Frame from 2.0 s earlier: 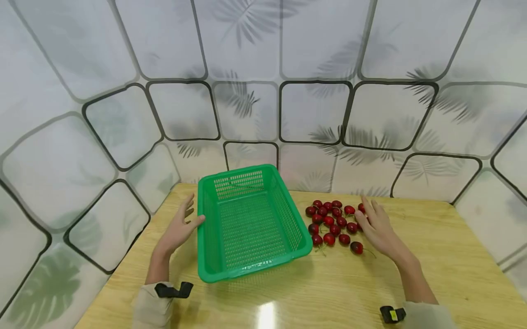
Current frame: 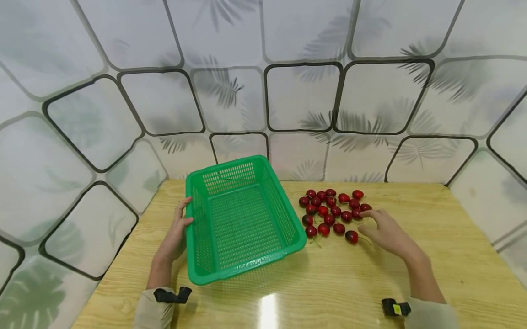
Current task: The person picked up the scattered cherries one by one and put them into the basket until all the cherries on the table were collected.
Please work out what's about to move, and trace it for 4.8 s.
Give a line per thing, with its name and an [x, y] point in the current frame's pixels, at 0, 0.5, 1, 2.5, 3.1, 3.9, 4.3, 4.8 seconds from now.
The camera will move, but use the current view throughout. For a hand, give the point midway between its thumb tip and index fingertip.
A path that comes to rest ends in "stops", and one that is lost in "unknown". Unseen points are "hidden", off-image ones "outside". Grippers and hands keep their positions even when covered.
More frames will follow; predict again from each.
red cherry: [352, 237] [352, 237] [352, 237] [351, 232] [348, 218] [298, 208] [266, 223] [254, 236]
right hand: [357, 220] [366, 242] [366, 244] [365, 239] [361, 225] [312, 214] [279, 222] [265, 231]

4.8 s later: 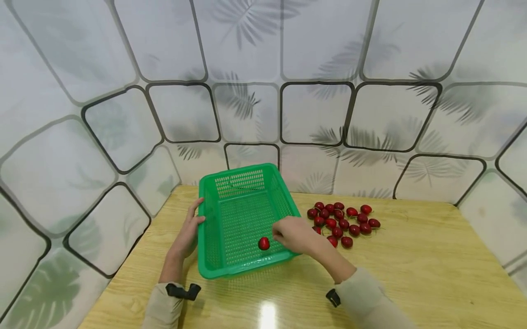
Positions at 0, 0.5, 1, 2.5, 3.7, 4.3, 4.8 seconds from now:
red cherry: [263, 243] [266, 251] [267, 251] [272, 252] stops
right hand: [274, 239] [276, 246] [279, 245] [309, 210] [364, 237] [369, 239] [367, 242]

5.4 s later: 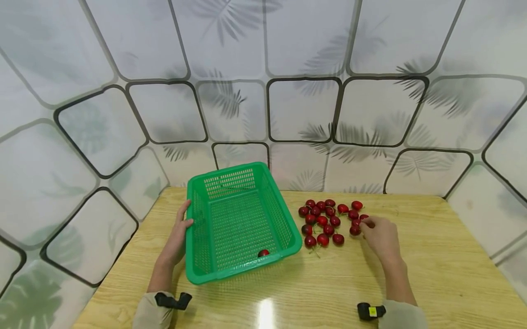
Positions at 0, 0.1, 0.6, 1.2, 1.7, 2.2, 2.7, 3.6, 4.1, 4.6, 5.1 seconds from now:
dark red cherry: [355, 229] [352, 230] [345, 226] [333, 220] [321, 217] [300, 219] [277, 226] [265, 240] [265, 245] [259, 245] [252, 247]
right hand: [361, 224] [360, 223] [357, 218] [346, 216] [334, 214] [314, 216] [287, 220] [263, 231] [262, 234] [266, 238] [267, 243]

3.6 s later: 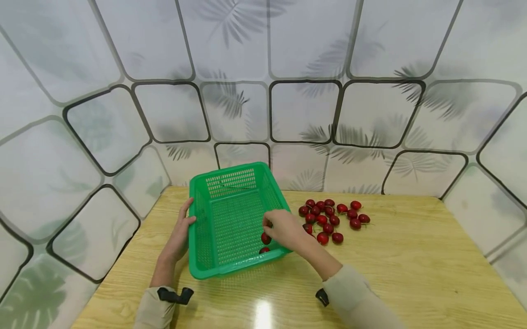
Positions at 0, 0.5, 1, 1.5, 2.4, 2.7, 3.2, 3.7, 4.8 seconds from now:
dark red cherry: [266, 238] [266, 243] [260, 243] [253, 245] stops
right hand: [264, 229] [263, 232] [267, 236] [268, 240] [263, 236] [259, 226] [279, 204] [332, 198] [372, 223]

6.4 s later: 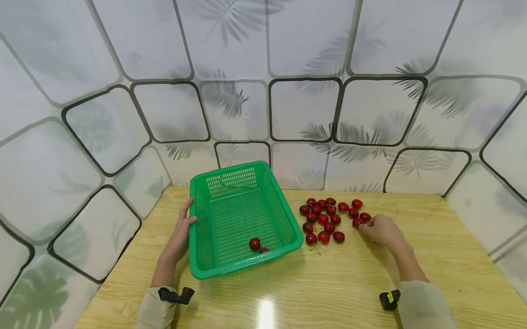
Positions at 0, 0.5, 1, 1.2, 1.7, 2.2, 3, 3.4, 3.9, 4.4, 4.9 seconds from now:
dark red cherry: [357, 222] [357, 222] [357, 222] [357, 222] [356, 222] [352, 227] [346, 201] [315, 198] [260, 205] [243, 219] [244, 233]
right hand: [365, 231] [356, 228] [365, 235] [361, 234] [362, 235] [366, 238] [358, 218] [328, 211] [279, 213] [260, 220] [256, 231]

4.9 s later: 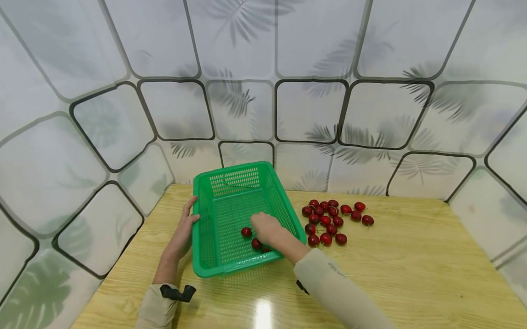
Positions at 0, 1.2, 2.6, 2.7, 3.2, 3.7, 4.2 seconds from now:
right hand: [259, 230] [257, 220] [353, 229] [350, 229] [329, 250] [325, 253] [322, 255]

